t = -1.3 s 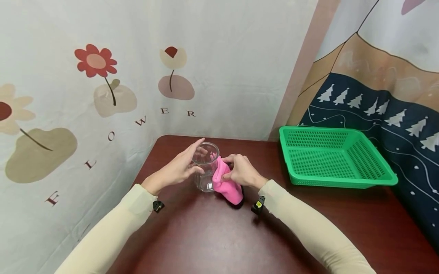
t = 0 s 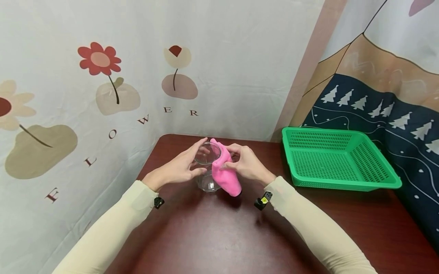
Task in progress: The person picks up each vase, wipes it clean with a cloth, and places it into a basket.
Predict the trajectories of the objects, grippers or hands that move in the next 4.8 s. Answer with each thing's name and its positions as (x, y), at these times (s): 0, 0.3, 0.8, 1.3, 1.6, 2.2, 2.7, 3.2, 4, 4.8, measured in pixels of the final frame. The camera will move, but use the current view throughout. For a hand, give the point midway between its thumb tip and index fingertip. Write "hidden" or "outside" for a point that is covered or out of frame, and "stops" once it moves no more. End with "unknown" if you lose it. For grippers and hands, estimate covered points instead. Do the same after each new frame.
pink cloth: (224, 171) (224, 172) (222, 173) (224, 178) (226, 182) (231, 188) (232, 188) (232, 187) (230, 183) (227, 176)
right hand: (214, 158) (212, 159) (212, 164) (212, 168) (215, 172) (219, 180) (218, 177) (219, 175) (218, 169) (215, 163)

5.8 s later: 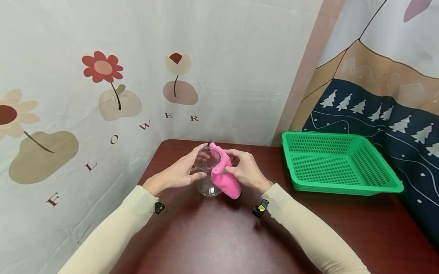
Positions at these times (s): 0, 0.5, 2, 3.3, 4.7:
pink cloth: (224, 174) (224, 175) (227, 186) (232, 191) (232, 190)
right hand: (215, 160) (211, 164) (214, 177) (218, 184) (217, 180)

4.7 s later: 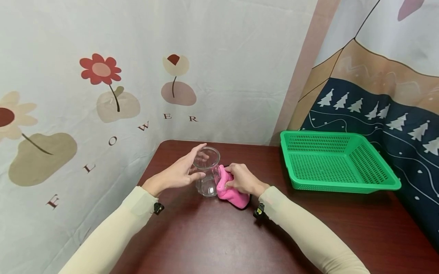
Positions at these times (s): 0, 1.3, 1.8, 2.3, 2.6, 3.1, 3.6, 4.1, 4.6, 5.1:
pink cloth: (231, 190) (226, 183) (224, 181) (223, 179) (223, 176) (223, 175) (222, 175) (222, 179) (223, 182) (227, 186)
right hand: (217, 180) (213, 170) (212, 168) (212, 165) (213, 162) (213, 161) (213, 162) (211, 167) (211, 171) (214, 175)

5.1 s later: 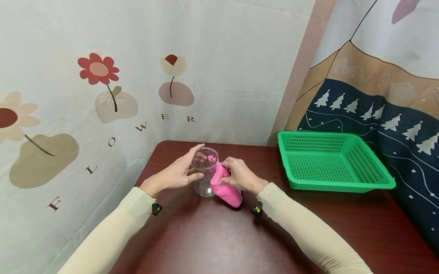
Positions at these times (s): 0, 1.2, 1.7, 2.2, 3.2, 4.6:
pink cloth: (225, 186) (230, 191) (230, 190) (226, 185) (225, 173) (236, 170)
right hand: (212, 175) (216, 180) (216, 179) (215, 171) (219, 159) (230, 158)

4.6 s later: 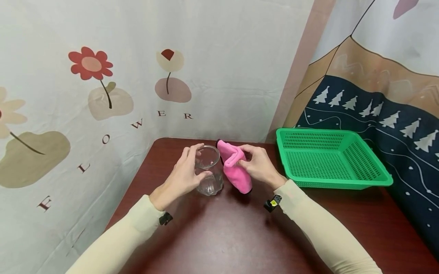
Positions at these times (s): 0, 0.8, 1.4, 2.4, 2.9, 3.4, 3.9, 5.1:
pink cloth: (235, 167) (225, 171) (226, 179) (231, 187) (233, 189) (233, 189) (233, 188) (226, 175)
right hand: (228, 156) (215, 159) (214, 168) (219, 179) (220, 183) (219, 180) (220, 176) (217, 162)

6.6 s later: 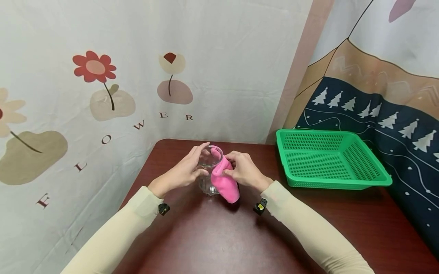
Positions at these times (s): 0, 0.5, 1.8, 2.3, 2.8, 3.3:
pink cloth: (224, 180) (227, 184) (233, 191) (234, 191) (234, 190) (231, 186)
right hand: (215, 167) (216, 172) (221, 180) (221, 179) (221, 178) (220, 172)

